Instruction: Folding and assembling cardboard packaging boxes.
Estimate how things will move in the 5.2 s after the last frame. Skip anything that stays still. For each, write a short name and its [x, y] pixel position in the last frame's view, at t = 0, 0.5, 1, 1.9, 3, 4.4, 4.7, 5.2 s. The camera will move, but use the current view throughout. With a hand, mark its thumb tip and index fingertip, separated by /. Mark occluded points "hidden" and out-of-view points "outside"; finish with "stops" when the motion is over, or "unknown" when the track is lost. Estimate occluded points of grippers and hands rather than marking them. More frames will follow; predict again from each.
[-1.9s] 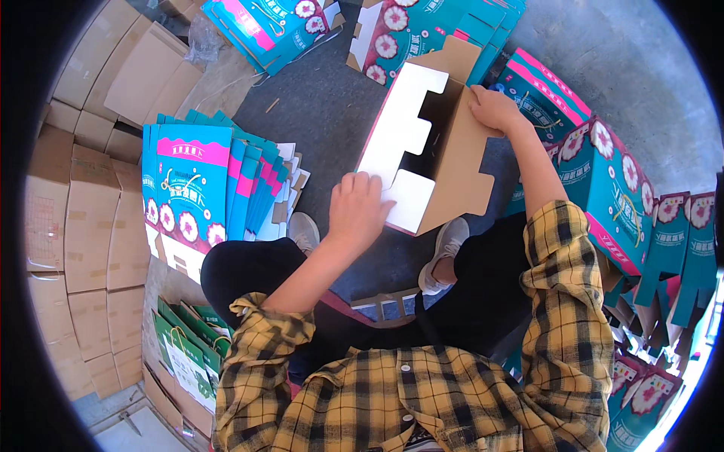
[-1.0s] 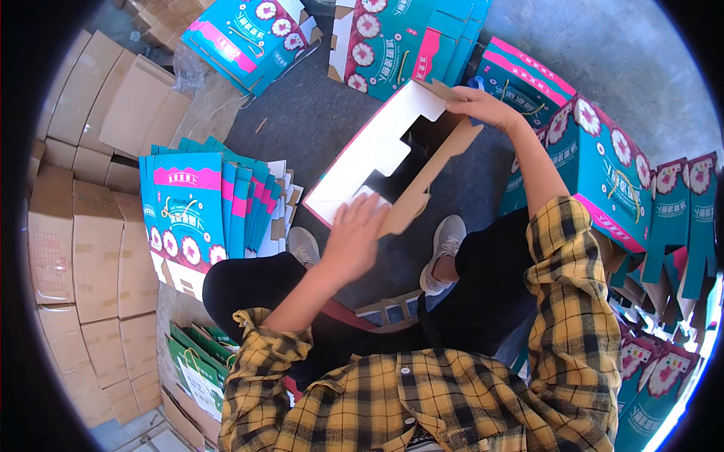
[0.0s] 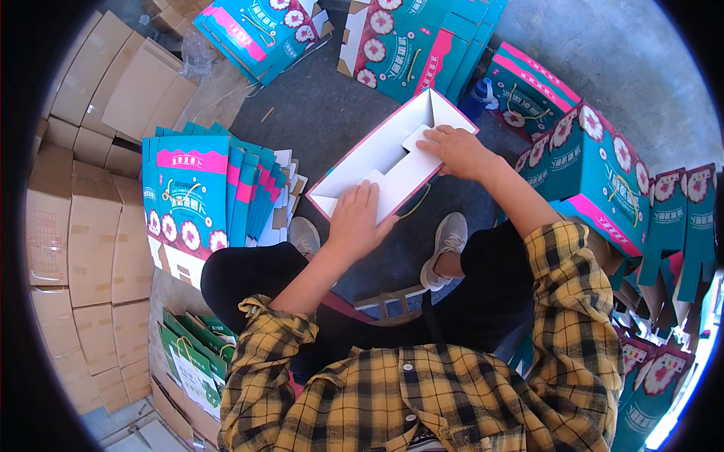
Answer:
teal and pink cardboard gift box: [391, 160] [391, 170] [396, 190] [388, 161] [382, 173] [386, 177] [383, 182] [389, 180]
left hand: [391, 214]/[372, 180] [356, 190]/[336, 168] [316, 194]/[333, 201] [289, 174]/[307, 169] [334, 190]/[325, 190] [343, 203]/[321, 202] [343, 203]/[321, 202] [344, 205]/[329, 204]
right hand: [442, 165]/[419, 139] [440, 147]/[436, 124] [460, 104]/[457, 127] [462, 109]/[450, 118] [430, 102]/[441, 119] [444, 139]/[443, 120] [448, 165]/[455, 164] [443, 170]/[452, 165]

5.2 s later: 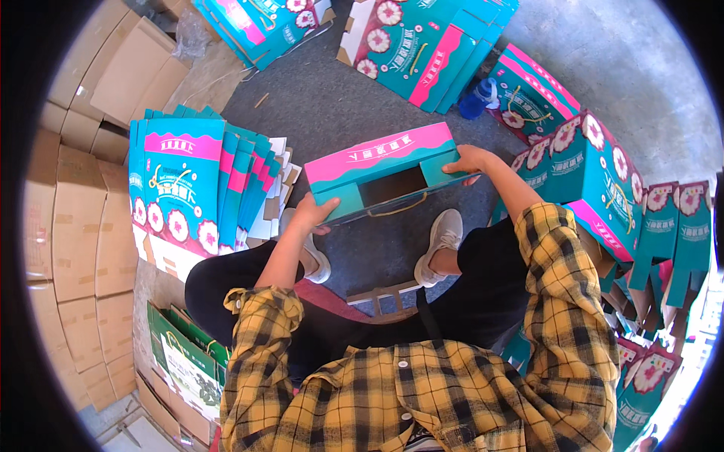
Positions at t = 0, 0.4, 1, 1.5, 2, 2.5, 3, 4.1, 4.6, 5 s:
teal and pink cardboard gift box: [387, 175] [384, 138] [608, 157] [608, 178] [614, 191] [612, 188] [623, 195] stops
teal and pink cardboard gift box: [176, 192] [176, 192] [176, 192] [176, 192] [176, 192] [176, 192] [176, 192] [176, 202] [111, 177] [193, 52]
left hand: [338, 199]/[321, 197] [326, 163]/[306, 147] [576, 153]/[571, 96] [571, 190]/[567, 154] [571, 210]/[576, 169] [549, 163]/[559, 158] [420, 212]/[478, 212] [212, 246]/[198, 230] [95, 268]/[89, 258] [82, 197]/[85, 176]
right hand: [440, 167]/[448, 162] [455, 127]/[467, 110] [637, 226]/[645, 221] [623, 245]/[629, 250] [625, 253]/[631, 259] [639, 276]/[643, 270] [444, 241]/[438, 205] [454, 191]/[451, 173] [457, 189]/[455, 171] [419, 142]/[415, 131]

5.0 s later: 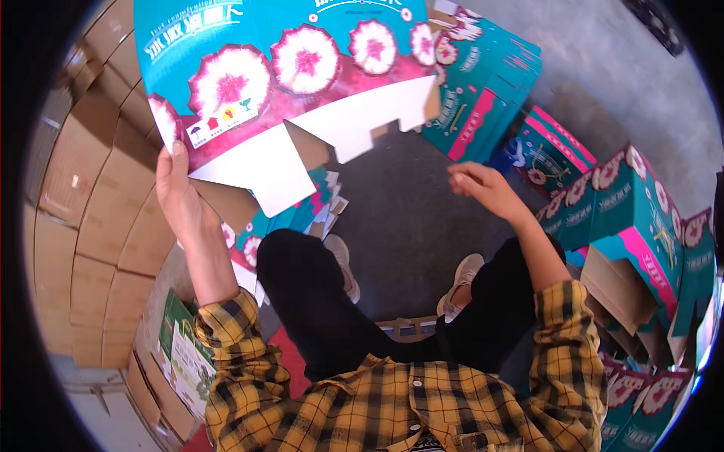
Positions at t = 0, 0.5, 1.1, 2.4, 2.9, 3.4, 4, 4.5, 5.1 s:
teal and pink cardboard gift box: [288, 73] [386, 121] [430, 173] [444, 178] [442, 173] [436, 172] [428, 187] [421, 194] [421, 194]
left hand: [176, 145]/[183, 131] [279, 125]/[292, 124] [435, 213]/[407, 150] [412, 236]/[412, 196] [401, 220]/[403, 204] [419, 227]/[421, 204] [389, 228]/[398, 212] [393, 224]/[387, 203] [399, 227]/[398, 195]
right hand: [456, 179]/[454, 172] [464, 192]/[455, 157] [444, 167]/[436, 175] [470, 155]/[467, 164] [474, 160]/[471, 166] [471, 174]/[464, 176] [496, 161]/[505, 153] [481, 178]/[476, 189] [460, 216]/[458, 179]

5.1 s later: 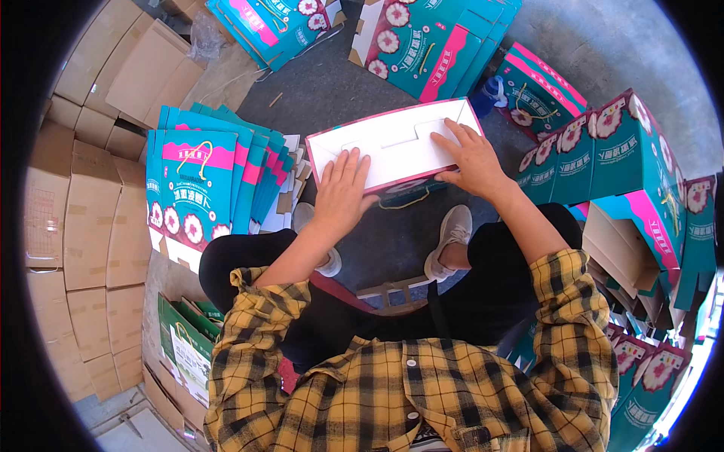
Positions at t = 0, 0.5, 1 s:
left hand: [372, 189]/[365, 154] [369, 190]/[367, 160] [339, 151]/[318, 134]
right hand: [441, 171]/[435, 129] [439, 171]/[436, 146] [459, 127]/[471, 111]

